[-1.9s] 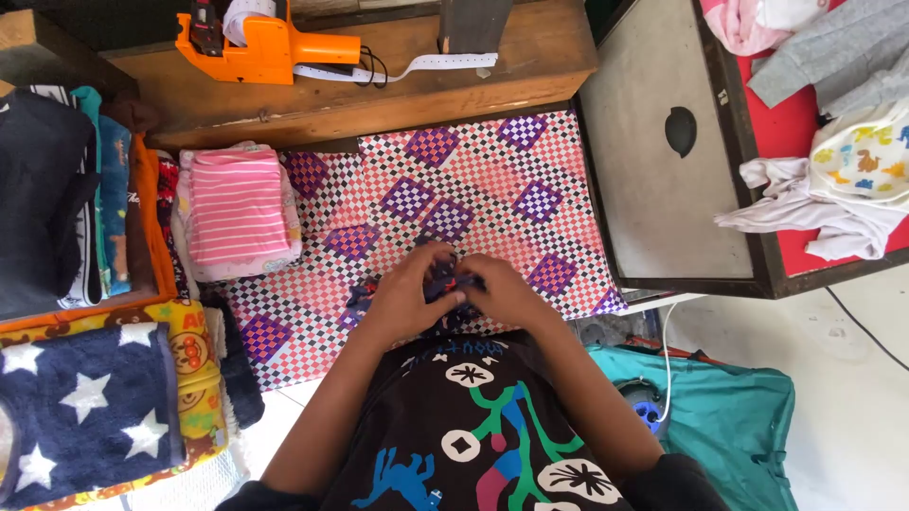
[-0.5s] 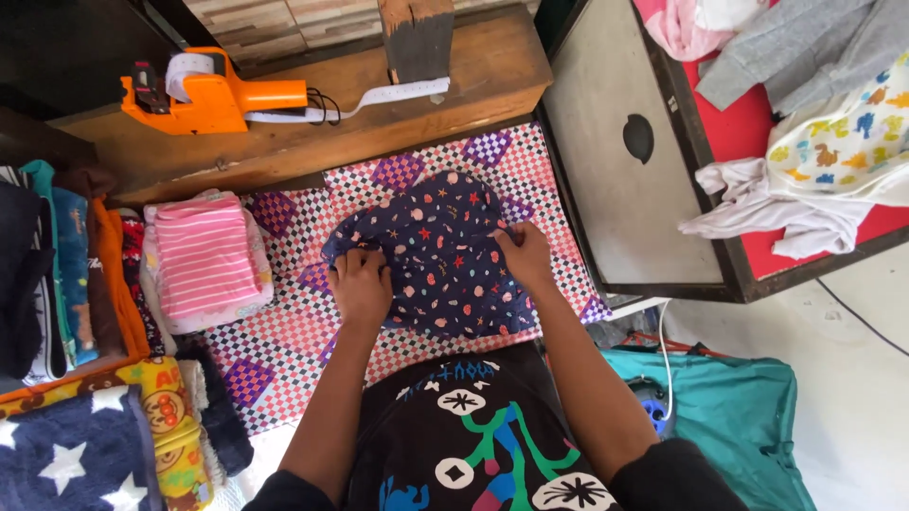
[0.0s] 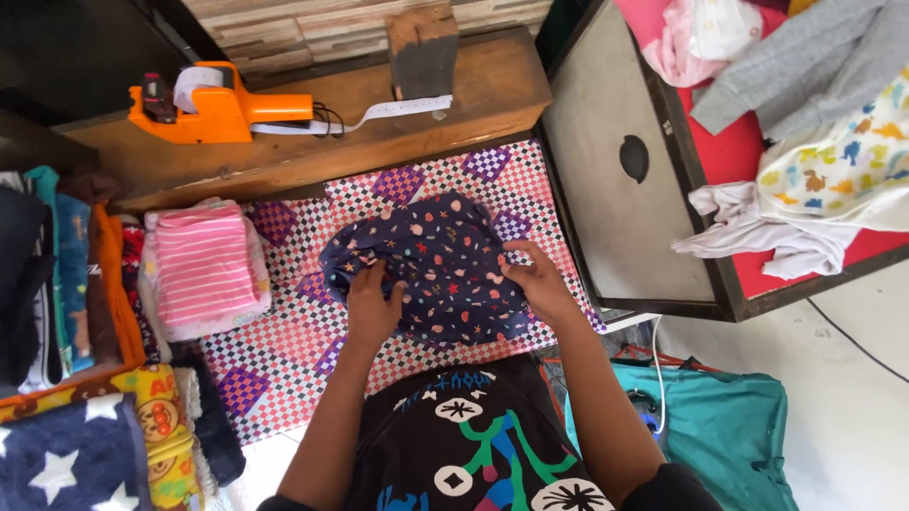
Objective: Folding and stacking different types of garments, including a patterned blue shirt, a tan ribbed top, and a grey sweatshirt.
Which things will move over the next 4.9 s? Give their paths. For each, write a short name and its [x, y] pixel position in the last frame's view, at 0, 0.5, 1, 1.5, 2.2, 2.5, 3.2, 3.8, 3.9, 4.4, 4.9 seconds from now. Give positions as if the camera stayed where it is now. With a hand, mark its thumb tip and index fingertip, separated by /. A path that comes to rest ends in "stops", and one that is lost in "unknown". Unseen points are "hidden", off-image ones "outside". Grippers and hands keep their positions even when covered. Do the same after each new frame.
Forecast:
navy seashell-patterned shirt: [433, 267] [433, 252] [419, 251] [419, 272] [415, 276] [411, 289] [428, 297] [427, 304] [427, 303] [421, 269] [424, 258]
left hand: [398, 283]/[382, 263] [374, 220]/[337, 184] [394, 343]/[386, 334] [381, 359]/[365, 336] [355, 357]/[345, 353] [349, 403]/[336, 394] [357, 301]/[363, 286] [380, 272]/[375, 254] [377, 266]/[376, 250] [344, 159]/[352, 142] [410, 272]/[378, 232]
right hand: [502, 271]/[506, 246] [505, 237]/[508, 213] [532, 312]/[528, 299] [511, 345]/[508, 340] [487, 348]/[485, 329] [484, 345]/[493, 336] [502, 264]/[499, 260] [477, 268]/[493, 236] [476, 272]/[488, 249] [505, 175]/[503, 179] [545, 212]/[554, 204]

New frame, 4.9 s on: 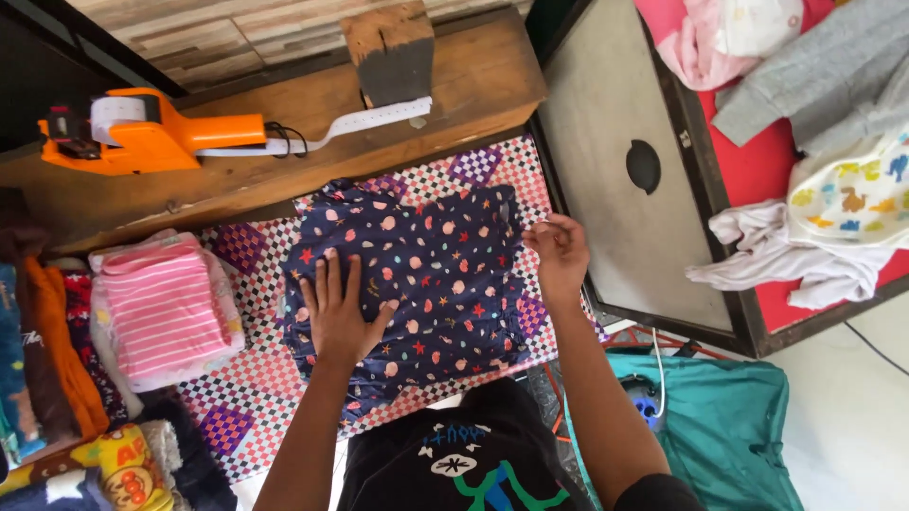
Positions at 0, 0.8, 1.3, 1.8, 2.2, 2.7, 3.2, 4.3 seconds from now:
left hand: [396, 302]/[357, 258] [488, 284]/[477, 280] [455, 289]/[459, 287] [453, 288]/[457, 287] [455, 290]/[458, 288] [464, 291]/[467, 288] [467, 292]/[471, 283] [411, 279]/[396, 230]
right hand: [541, 227]/[550, 218] [509, 303]/[505, 291] [525, 277]/[522, 271] [498, 256]/[504, 251] [514, 262]/[519, 255] [507, 275]/[505, 275] [511, 299]/[509, 292] [460, 240]/[480, 226]

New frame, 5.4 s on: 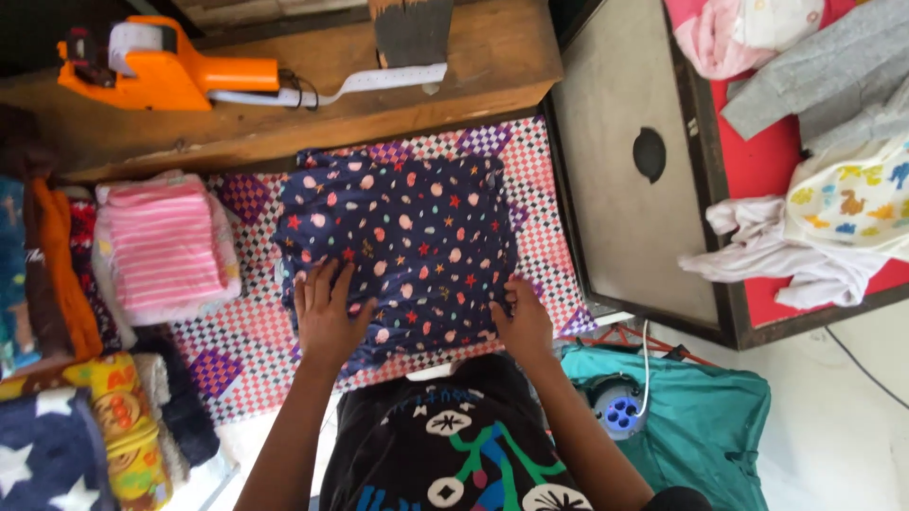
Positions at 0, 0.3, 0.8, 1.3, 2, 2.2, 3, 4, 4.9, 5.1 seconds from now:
navy seashell-patterned shirt: [401, 253] [394, 260] [393, 264] [390, 265] [384, 248] [381, 256] [385, 244] [393, 260] [403, 275] [386, 265]
left hand: [374, 304]/[352, 267] [384, 336]/[342, 274] [345, 394]/[337, 372] [321, 378]/[321, 375] [299, 322]/[287, 301] [289, 343]/[281, 315] [363, 301]/[347, 261] [299, 215]/[302, 202] [397, 266]/[395, 242] [488, 258]/[474, 246]
right hand: [493, 306]/[506, 288] [508, 311]/[513, 295] [497, 328]/[494, 320] [500, 350]/[496, 342] [489, 300]/[498, 269] [496, 312]/[502, 276] [426, 296]/[433, 253] [475, 209]/[474, 201] [477, 283]/[514, 259] [474, 286]/[507, 248]

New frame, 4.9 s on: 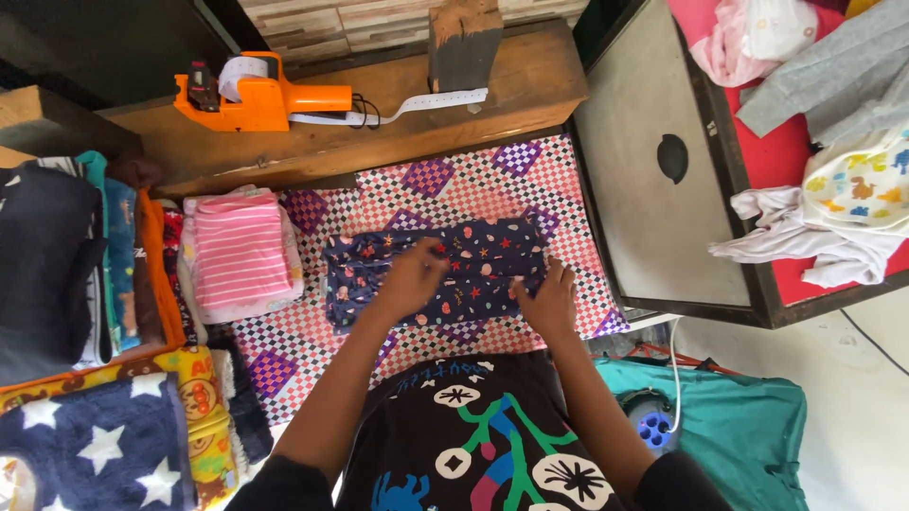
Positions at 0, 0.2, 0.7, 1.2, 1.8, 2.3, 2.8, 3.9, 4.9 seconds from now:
navy seashell-patterned shirt: [447, 277] [430, 270] [402, 273] [384, 276] [430, 260] [440, 272] [367, 366] outside outside
left hand: [444, 267]/[441, 246] [525, 260]/[508, 253] [452, 243]/[462, 250] [401, 283]/[409, 278] [417, 287]/[410, 282] [426, 299]/[408, 295] [344, 353]/[344, 334] outside [82, 489]/[26, 466]
right hand: [514, 284]/[547, 263] [511, 288]/[540, 254] [462, 298]/[484, 239] [450, 290]/[480, 262] [455, 329]/[429, 307] [446, 300]/[478, 287] [408, 334]/[406, 309] [86, 440]/[57, 423] [113, 479]/[56, 453]

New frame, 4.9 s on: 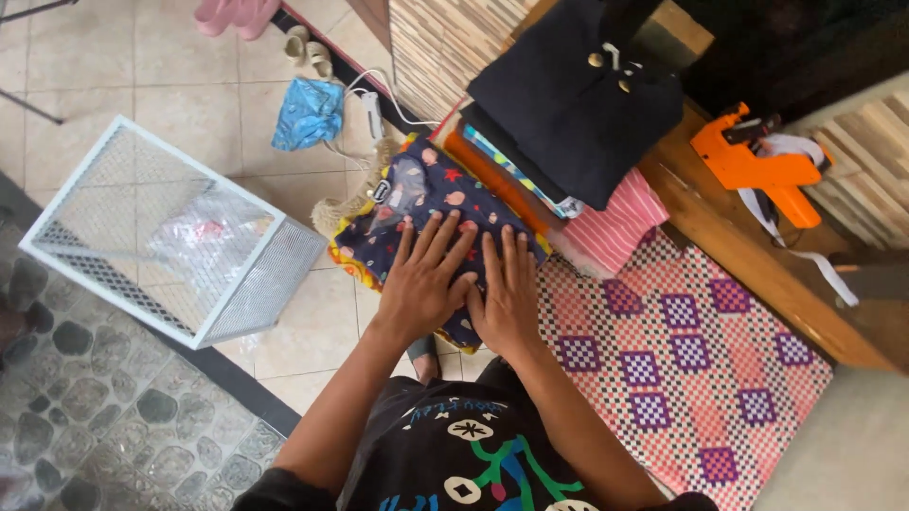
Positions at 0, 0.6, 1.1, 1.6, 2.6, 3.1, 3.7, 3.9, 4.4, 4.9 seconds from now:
navy seashell-patterned shirt: [433, 220] [462, 216] stops
tan ribbed top: hidden hidden outside outside outside outside outside outside [901, 431] [864, 423]
left hand: [475, 273]/[475, 228] [774, 438]/[768, 411] outside outside outside outside outside/[794, 373] [856, 412]/[796, 364] [802, 386]/[816, 391] [781, 345]/[783, 358]
right hand: [472, 282]/[487, 237] [771, 436]/[758, 414] outside outside outside outside outside [900, 473]/outside [829, 458]/[843, 447] [832, 441]/[847, 430]

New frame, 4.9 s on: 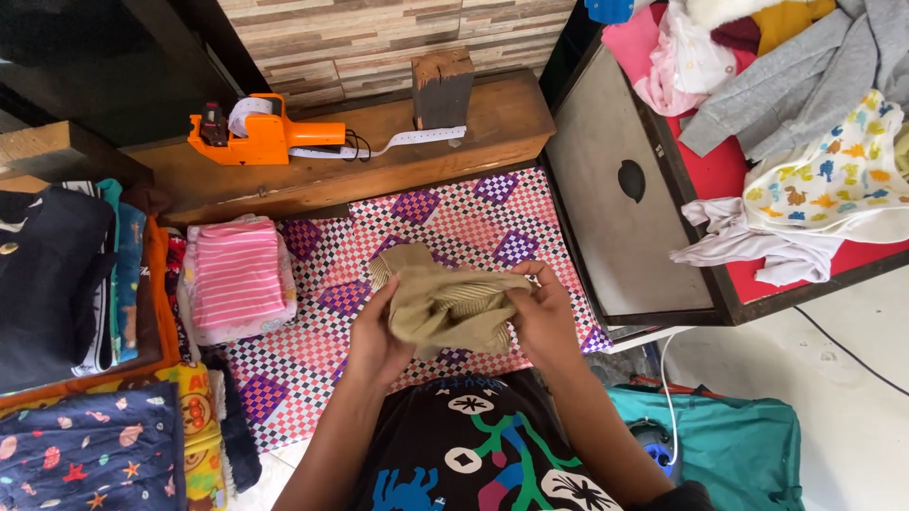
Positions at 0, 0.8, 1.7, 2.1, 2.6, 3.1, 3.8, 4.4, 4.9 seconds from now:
tan ribbed top: [449, 302] [438, 293] [424, 288] [430, 290] [421, 290] [427, 291] [446, 277] [432, 283] [416, 293]
left hand: [396, 279]/[427, 271] [383, 278]/[383, 271] [397, 264]/[417, 264] [427, 269]/[440, 253] [426, 300]/[416, 260] [426, 290]/[401, 277] [442, 310]/[451, 299] [420, 261]/[435, 271] [383, 239]/[398, 233]
right hand: [509, 290]/[511, 269] [528, 290]/[524, 264] [470, 302]/[488, 305] [451, 335]/[455, 310] [446, 329]/[439, 292] [478, 287]/[470, 298] [508, 249]/[488, 249] [444, 305]/[455, 269] [448, 299]/[475, 272]

